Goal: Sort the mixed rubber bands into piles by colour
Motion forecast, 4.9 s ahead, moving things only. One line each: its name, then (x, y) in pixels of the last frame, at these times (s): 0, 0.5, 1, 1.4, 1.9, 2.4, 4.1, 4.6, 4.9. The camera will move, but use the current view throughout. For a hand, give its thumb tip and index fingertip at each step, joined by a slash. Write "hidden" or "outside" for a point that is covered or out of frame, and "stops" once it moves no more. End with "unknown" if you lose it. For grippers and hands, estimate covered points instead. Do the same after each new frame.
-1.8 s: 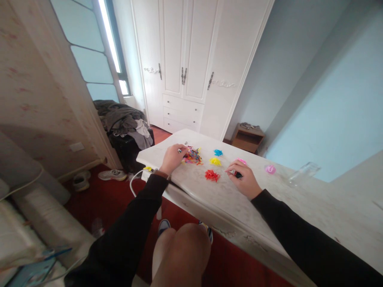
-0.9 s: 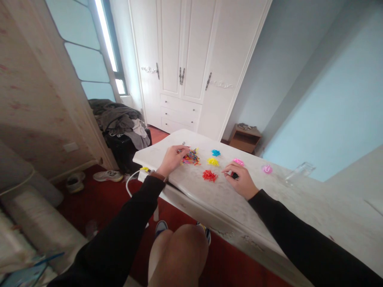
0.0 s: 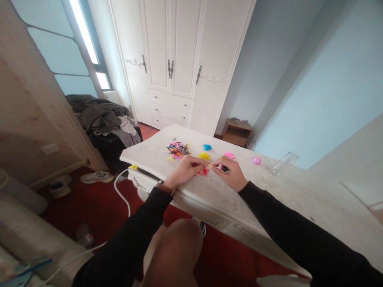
yellow rubber band: (209, 165) (209, 164) (209, 165) (209, 164) (210, 165) (209, 166) hidden (214, 156) (208, 154)
left hand: (208, 166)/(211, 169) (205, 163)/(208, 166) (209, 168)/(206, 169) (209, 165)/(204, 167) (210, 168)/(206, 168) (208, 167)/(206, 168) (202, 164)/(203, 167) (203, 158)/(200, 160) (204, 158)/(198, 158)

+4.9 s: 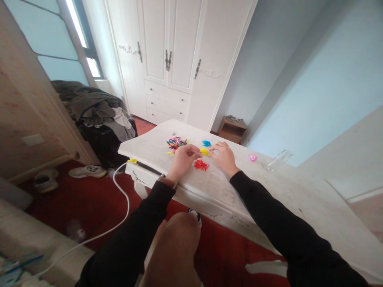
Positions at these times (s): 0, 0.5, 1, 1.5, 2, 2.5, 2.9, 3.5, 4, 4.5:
pink rubber band: hidden hidden (201, 152) (201, 152) (203, 151) (226, 147) (218, 145) (233, 150) hidden hidden
left hand: (205, 153)/(200, 153) (205, 151)/(199, 155) (205, 152)/(199, 156) (206, 153)/(200, 157) (204, 153)/(199, 153) (197, 153)/(197, 154) (198, 153)/(199, 154) (198, 155)/(200, 156) (179, 139)/(182, 139) (176, 144)/(179, 143)
right hand: (210, 151)/(208, 153) (208, 150)/(206, 151) (203, 154)/(202, 155) (202, 153)/(203, 155) (205, 152)/(206, 155) (221, 144)/(221, 146) (217, 145)/(217, 148) (233, 150)/(232, 150) stops

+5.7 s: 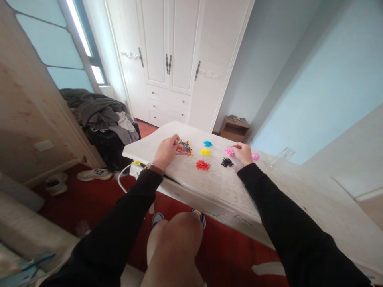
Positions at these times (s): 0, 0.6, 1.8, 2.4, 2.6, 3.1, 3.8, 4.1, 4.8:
yellow rubber band: hidden hidden (201, 155) (202, 155) (203, 155) (207, 152) (209, 151) hidden hidden
left hand: (177, 146)/(180, 144) (192, 150)/(195, 151) (197, 156)/(200, 157) (194, 154)/(198, 156) (197, 157)/(198, 156) (193, 156)/(195, 159) (194, 156)/(197, 155) (194, 155)/(196, 156) (197, 159)/(197, 154)
right hand: (233, 148)/(231, 149) (213, 149)/(213, 151) (201, 158)/(203, 159) (206, 155)/(206, 158) (206, 155)/(206, 159) (211, 152)/(211, 155) (211, 151)/(211, 153) (210, 150)/(209, 152) (201, 155)/(199, 156)

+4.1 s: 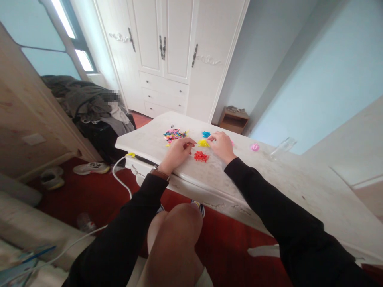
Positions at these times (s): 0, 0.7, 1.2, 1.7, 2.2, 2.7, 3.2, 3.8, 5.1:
black rubber band: hidden (197, 147) (198, 146) (199, 144) (201, 142) (207, 139) (234, 148) hidden hidden
left hand: (192, 146)/(195, 147) (195, 150)/(194, 145) (196, 150)/(195, 147) (196, 149)/(196, 150) (193, 149)/(193, 150) (192, 148)/(192, 150) (191, 148)/(192, 151) (192, 144)/(192, 149) (175, 138)/(177, 138)
right hand: (209, 141)/(207, 143) (200, 146)/(197, 147) (201, 144)/(200, 147) (202, 144)/(202, 147) (209, 139)/(209, 142) (211, 138)/(211, 142) (237, 147)/(238, 148) (231, 149)/(232, 151) (230, 147)/(230, 151)

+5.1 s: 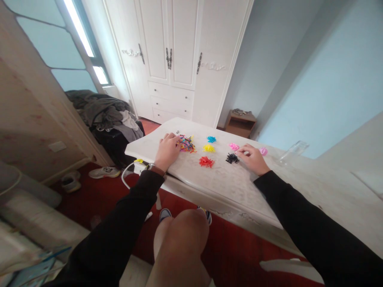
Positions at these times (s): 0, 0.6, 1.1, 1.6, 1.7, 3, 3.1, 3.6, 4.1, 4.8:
blue rubber band: hidden hidden hidden hidden hidden hidden hidden (210, 151) (221, 159) (223, 157)
left hand: (180, 144)/(183, 144) (179, 145)/(181, 145) (179, 143)/(182, 143) (180, 143)/(182, 143) (181, 143)/(182, 143) (181, 143)/(182, 143) (181, 143)/(182, 144) (209, 151)/(208, 153) (218, 158)/(217, 160) (216, 156)/(219, 155)
right hand: (236, 152)/(236, 156) (235, 152)/(236, 156) (235, 153)/(236, 157) (235, 153)/(236, 157) (235, 153)/(236, 157) (234, 153)/(236, 157) (234, 153)/(235, 157) (230, 156)/(230, 156) (222, 163)/(223, 163) (226, 158)/(225, 161)

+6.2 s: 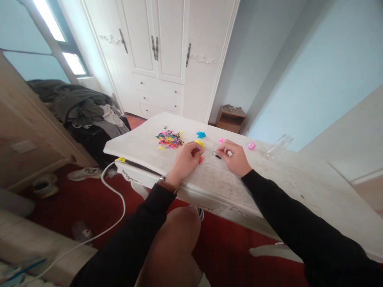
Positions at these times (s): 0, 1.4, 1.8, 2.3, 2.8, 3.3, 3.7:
blue rubber band: (214, 152) (213, 149) (214, 149) (221, 141) (203, 132) hidden hidden
left hand: (200, 152)/(202, 154) (203, 151)/(203, 154) (203, 150)/(204, 153) (198, 147)/(199, 138) (200, 147)/(195, 140) (201, 148)/(196, 141) (203, 149)/(196, 147)
right hand: (216, 150)/(218, 155) (221, 148)/(223, 152) (219, 149)/(220, 154) (223, 142)/(223, 143) (204, 132)/(205, 133) (206, 139)/(203, 139) (202, 144)/(199, 145)

